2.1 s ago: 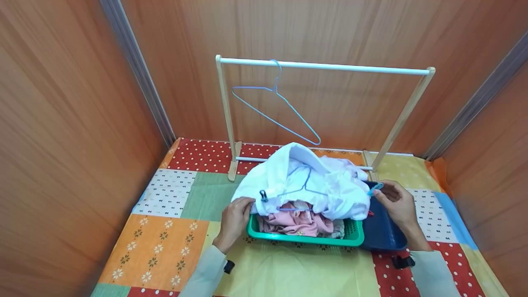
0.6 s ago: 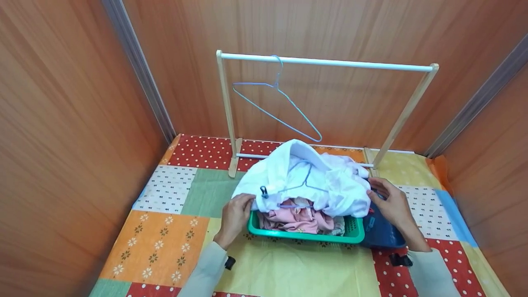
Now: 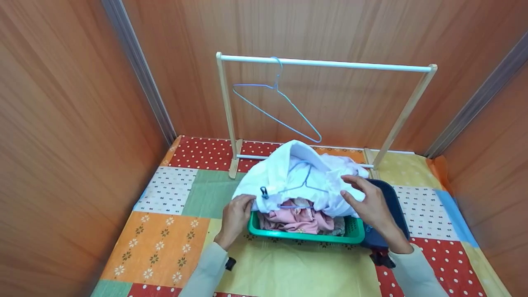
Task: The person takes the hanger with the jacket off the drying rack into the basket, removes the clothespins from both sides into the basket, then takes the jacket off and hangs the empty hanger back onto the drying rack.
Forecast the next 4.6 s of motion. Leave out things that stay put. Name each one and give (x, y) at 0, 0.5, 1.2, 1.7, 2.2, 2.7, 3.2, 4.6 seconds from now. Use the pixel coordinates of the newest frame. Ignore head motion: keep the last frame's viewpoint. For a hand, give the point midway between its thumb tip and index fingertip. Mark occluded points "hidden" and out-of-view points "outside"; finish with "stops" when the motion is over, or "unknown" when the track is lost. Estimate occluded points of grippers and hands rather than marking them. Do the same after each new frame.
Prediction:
dark blue clothespin: (264, 192) (264, 192) (264, 192) (264, 192) (265, 194) (264, 193) (262, 193) (303, 187)
right hand: (338, 185) (311, 189) (275, 193) (259, 194) (256, 194) (256, 196) (254, 195) (296, 187)

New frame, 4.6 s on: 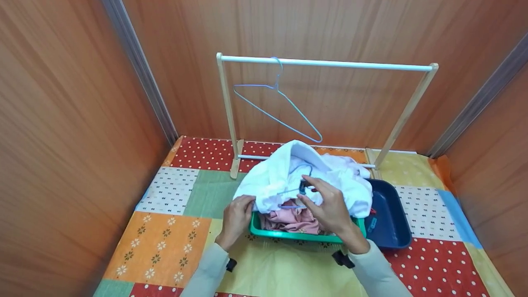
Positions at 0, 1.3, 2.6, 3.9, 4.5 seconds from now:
dark blue clothespin: (303, 187) (378, 194) (379, 221) hidden hidden
right hand: (296, 187) (372, 190) (387, 200) (325, 194) (327, 197)

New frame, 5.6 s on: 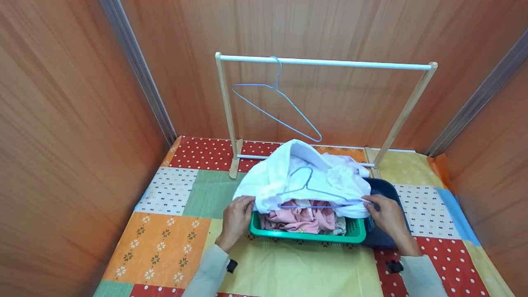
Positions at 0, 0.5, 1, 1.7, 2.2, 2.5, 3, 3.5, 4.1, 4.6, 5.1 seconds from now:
blue notched wire hanger: (306, 193) (306, 193) (306, 193) (306, 193) (306, 193) (307, 193) (306, 192) (310, 190) (327, 185) (337, 182) (350, 173)
right hand: (361, 201) (368, 206) (369, 205) (359, 196) (354, 201) (352, 200) (355, 197) (365, 190) (388, 185) (399, 182) (413, 179)

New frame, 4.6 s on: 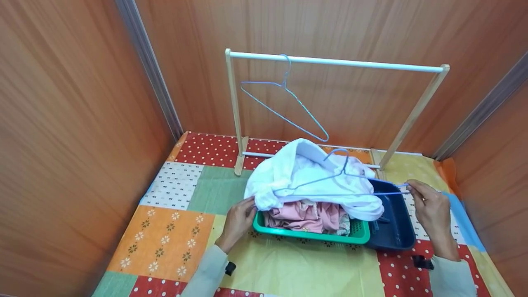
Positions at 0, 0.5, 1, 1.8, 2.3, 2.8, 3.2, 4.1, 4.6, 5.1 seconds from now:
blue notched wire hanger: (343, 181) (357, 173) (367, 159) (396, 123) (393, 114) (384, 106) (376, 99) (360, 108) (354, 108) (354, 108)
right hand: (406, 184) (421, 181) (431, 174) (452, 162) (448, 154) (436, 139) (427, 131) (409, 131) (405, 150) (370, 197)

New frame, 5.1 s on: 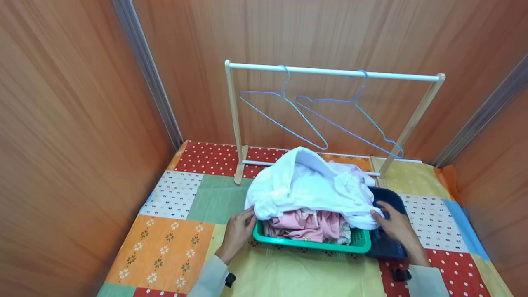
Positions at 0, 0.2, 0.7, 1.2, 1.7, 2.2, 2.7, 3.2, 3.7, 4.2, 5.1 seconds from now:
left hand: (254, 212) (254, 212) (256, 208) (274, 220) (270, 217) (241, 196) (243, 194) (260, 190) (287, 221) (276, 207) (268, 178)
right hand: (371, 205) (368, 207) (363, 209) (328, 222) (332, 227) (360, 196) (358, 193) (349, 189) (326, 218) (333, 212) (355, 177)

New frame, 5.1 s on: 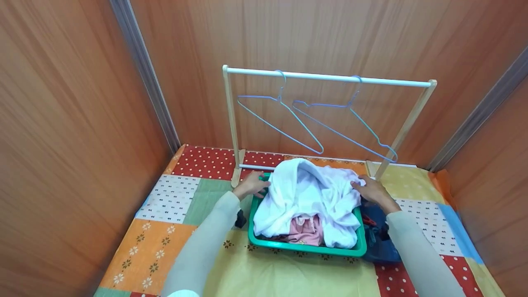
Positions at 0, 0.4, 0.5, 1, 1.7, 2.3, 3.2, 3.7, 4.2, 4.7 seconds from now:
left hand: (265, 181) (268, 185) (268, 183) (273, 172) (282, 185) (283, 226) (271, 177) (280, 186) (281, 195) (280, 187)
right hand: (351, 181) (349, 186) (351, 186) (351, 177) (338, 186) (324, 220) (345, 183) (344, 175) (344, 183) (345, 180)

